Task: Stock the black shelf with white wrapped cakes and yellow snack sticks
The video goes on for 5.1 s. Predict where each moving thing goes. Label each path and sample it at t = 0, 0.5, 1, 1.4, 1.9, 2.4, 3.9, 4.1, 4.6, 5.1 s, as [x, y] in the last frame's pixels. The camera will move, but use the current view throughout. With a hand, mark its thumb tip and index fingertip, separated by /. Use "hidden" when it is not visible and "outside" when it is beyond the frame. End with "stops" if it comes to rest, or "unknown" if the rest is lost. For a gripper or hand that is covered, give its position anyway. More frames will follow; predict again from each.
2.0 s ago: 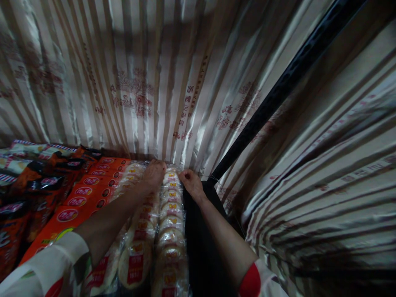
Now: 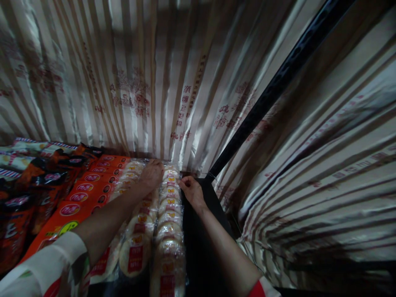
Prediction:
left hand: [163, 169]/[163, 174] [163, 170]/[162, 173] [162, 170]/[162, 173] [162, 170]/[162, 173] [168, 178]/[165, 178] [169, 189]/[170, 184] [164, 185]/[164, 189] [164, 187]/[163, 190] [164, 185]/[163, 187] [163, 198]/[165, 199]
right hand: [179, 180]/[182, 184] [177, 183]/[178, 186] [178, 179]/[177, 181] [178, 179]/[177, 182] [179, 179]/[177, 180] [179, 179]/[178, 180] [176, 189]/[177, 191] stops

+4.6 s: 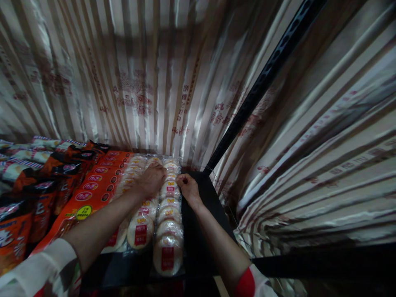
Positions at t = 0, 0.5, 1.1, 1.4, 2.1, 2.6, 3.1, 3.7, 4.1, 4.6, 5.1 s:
left hand: [166, 176]/[164, 178] [164, 187]/[166, 188] [164, 190]/[166, 190] [164, 191]/[166, 191] [165, 190]/[165, 191] [165, 191]/[168, 187] [164, 201]/[168, 198] [164, 201]/[166, 198] [164, 201]/[166, 200] [165, 200]/[165, 201] [166, 198]/[167, 199]
right hand: [178, 179]/[178, 180] [178, 178]/[178, 180] [178, 188]/[179, 188] [177, 190]/[180, 192] [178, 191]/[177, 193] [180, 186]/[178, 189] [180, 184]/[179, 187] [183, 193]/[184, 196] [176, 204]/[178, 205] [179, 202]/[179, 205] [180, 198]/[180, 202]

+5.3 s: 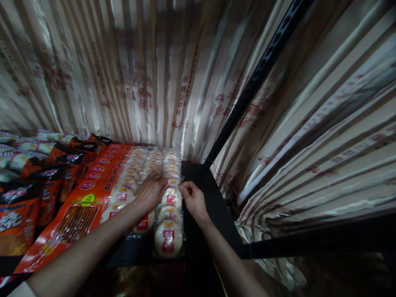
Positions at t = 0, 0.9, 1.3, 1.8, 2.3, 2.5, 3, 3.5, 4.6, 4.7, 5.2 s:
white wrapped cake with red label: [168, 238] [168, 238] [168, 238] [168, 238] [168, 238] [168, 238] [167, 237] [169, 230] [170, 224] stops
white wrapped cake with red label: [170, 216] [170, 216] [170, 216] [169, 214] [171, 207] stops
left hand: [167, 186]/[166, 187] [168, 195]/[169, 196] [168, 195]/[168, 198] [167, 194]/[168, 197] [167, 194]/[170, 195] [167, 193]/[169, 195] [166, 194]/[167, 194] [166, 193]/[168, 194] [176, 253]/[180, 226] [176, 254]/[180, 226] [174, 249]/[180, 225]
right hand: [181, 186]/[181, 190] [181, 185]/[182, 187] [180, 198]/[182, 207] [179, 200]/[181, 205] [182, 195]/[183, 200] [184, 195]/[186, 196] [179, 215]/[185, 223] [182, 211]/[184, 219] [187, 192]/[186, 190] [187, 184]/[186, 177] [176, 173]/[177, 166]

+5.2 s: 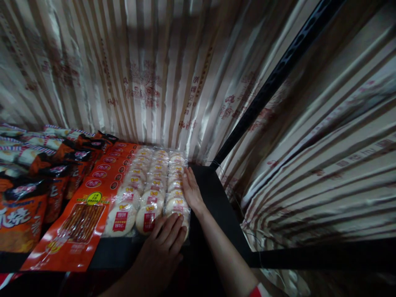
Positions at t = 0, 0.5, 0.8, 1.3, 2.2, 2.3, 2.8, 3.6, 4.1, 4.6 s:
left hand: [181, 253]/[188, 229] [182, 254]/[189, 229] [180, 249]/[189, 228] [176, 242]/[183, 219] [174, 240]/[181, 217] [172, 236]/[179, 213] [145, 162]/[146, 151] [147, 167]/[149, 158] [147, 164]/[149, 155] [150, 162]/[151, 154]
right hand: [184, 175]/[184, 168] [183, 175]/[182, 169] [182, 175]/[182, 169] [181, 164]/[185, 159] [177, 164]/[180, 158] [177, 162]/[180, 155] [154, 159]/[157, 152] [147, 162]/[151, 155] [148, 159]/[151, 153] unknown

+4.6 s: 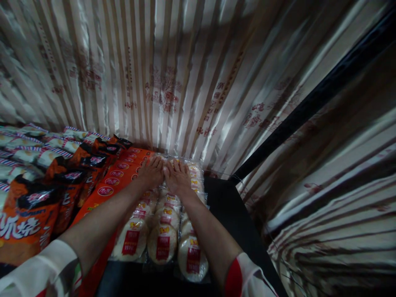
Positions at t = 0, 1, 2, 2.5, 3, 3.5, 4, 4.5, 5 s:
left hand: [163, 171]/[164, 163] [162, 172]/[163, 162] [183, 179]/[181, 167] [182, 182]/[179, 169] [184, 185]/[181, 173] [183, 186]/[181, 174] [169, 188]/[165, 175] [169, 188]/[165, 175] [159, 209]/[158, 188]

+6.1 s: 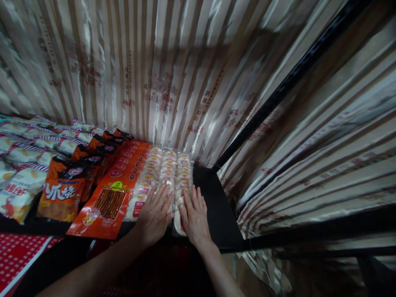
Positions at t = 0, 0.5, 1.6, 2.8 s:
left hand: [173, 212]/[175, 195] [172, 214]/[174, 197] [159, 208]/[159, 191] [168, 209]/[169, 194]
right hand: [183, 205]/[184, 190] [180, 207]/[182, 192] [177, 214]/[177, 197] [176, 217]/[178, 199]

